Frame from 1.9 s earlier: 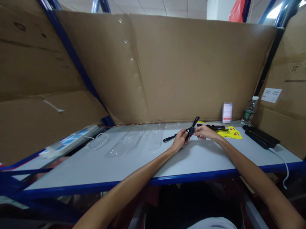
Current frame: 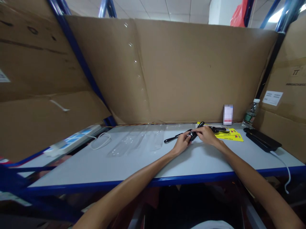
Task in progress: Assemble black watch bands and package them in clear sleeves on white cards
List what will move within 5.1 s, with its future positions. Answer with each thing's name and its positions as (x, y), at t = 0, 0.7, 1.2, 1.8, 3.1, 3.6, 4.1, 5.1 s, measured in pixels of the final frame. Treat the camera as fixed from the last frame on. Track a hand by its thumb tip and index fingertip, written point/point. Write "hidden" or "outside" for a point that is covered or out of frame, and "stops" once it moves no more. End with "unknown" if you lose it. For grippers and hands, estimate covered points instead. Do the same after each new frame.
left hand: (193, 136)/(195, 135) (192, 140)/(195, 139) (193, 140)/(196, 139) (192, 136)/(194, 134) (192, 131)/(191, 131) (191, 129)/(191, 137) (191, 130)/(189, 137) (190, 134)/(192, 138)
right hand: (198, 132)/(191, 131) (197, 134)/(191, 133) (194, 138)/(190, 136) (197, 125)/(199, 127) (192, 129)/(194, 132) (193, 128)/(195, 131) (193, 129)/(194, 132) (190, 131)/(192, 136)

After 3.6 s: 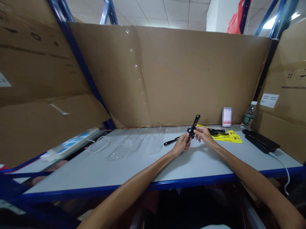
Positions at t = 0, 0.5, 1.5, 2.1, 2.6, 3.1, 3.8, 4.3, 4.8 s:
right hand: (193, 131)/(195, 133) (193, 131)/(194, 134) (189, 134)/(191, 138) (191, 133)/(194, 136) (199, 125)/(202, 131) (197, 127)/(199, 131) (192, 136)/(194, 138) stops

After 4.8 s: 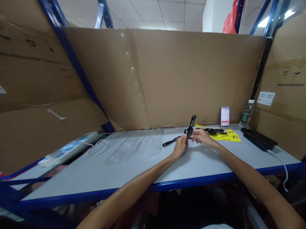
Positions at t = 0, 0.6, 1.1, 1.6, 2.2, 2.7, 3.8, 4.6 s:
black two-handled tool (band-like): (189, 131) (190, 133) (191, 135) (192, 135) (191, 133) (198, 141) (217, 138) (217, 138)
left hand: (189, 133)/(187, 141) (188, 133)/(188, 142) (190, 135)/(188, 144) (190, 135)/(188, 144) (192, 137)/(191, 140) (196, 143)/(196, 148) (198, 140)/(196, 149) (198, 141)/(195, 148)
right hand: (190, 137)/(192, 138) (193, 133)/(194, 133) (191, 136)/(189, 134) (190, 136)/(190, 133) (191, 127)/(193, 133) (201, 127)/(205, 131) (227, 130)/(230, 131) (227, 119)/(226, 118)

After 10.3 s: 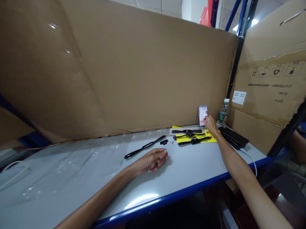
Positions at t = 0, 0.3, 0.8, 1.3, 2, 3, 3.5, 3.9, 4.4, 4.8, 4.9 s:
left hand: (170, 150)/(167, 158) (170, 150)/(167, 158) (170, 150)/(166, 158) (170, 150)/(167, 158) (170, 150)/(166, 158) (170, 150)/(166, 158) (169, 150)/(167, 158) (170, 150)/(166, 159) (169, 151)/(166, 158) (157, 141)/(159, 143) (144, 135)/(149, 131)
right hand: (205, 120)/(204, 120) (205, 120)/(204, 120) (205, 120)/(204, 121) (205, 119)/(204, 120) (205, 120)/(204, 120) (205, 119)/(204, 120) (205, 119)/(205, 119) (205, 119)/(204, 119) (206, 112)/(205, 113) (191, 109)/(189, 110) (183, 109)/(180, 111)

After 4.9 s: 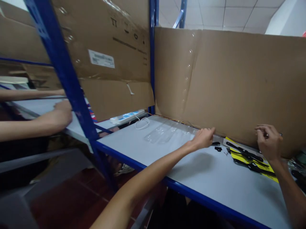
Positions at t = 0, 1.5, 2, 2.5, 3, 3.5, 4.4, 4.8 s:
black two-handled tool (band-like): (215, 144) (206, 138) (205, 142) (205, 143) (206, 144) (208, 143) (210, 145) (214, 147)
small flat metal blade: hidden hidden hidden hidden (223, 155) (223, 158) (232, 150) (231, 147)
small silver screws: (226, 154) (226, 154) (225, 156) (223, 158) (219, 167) stops
left hand: (210, 136)/(214, 135) (206, 139)/(204, 140) (207, 140)/(207, 142) (207, 139)/(208, 142) (207, 139)/(209, 142) (209, 139)/(211, 141) (213, 146)/(214, 144) (217, 148)/(216, 148)
right hand: (259, 130)/(254, 130) (235, 148)/(231, 146) (230, 156)/(225, 153) (226, 153)/(220, 149) (221, 159)/(221, 154) (222, 157)/(225, 158) (227, 148)/(231, 149) (227, 147)/(230, 148)

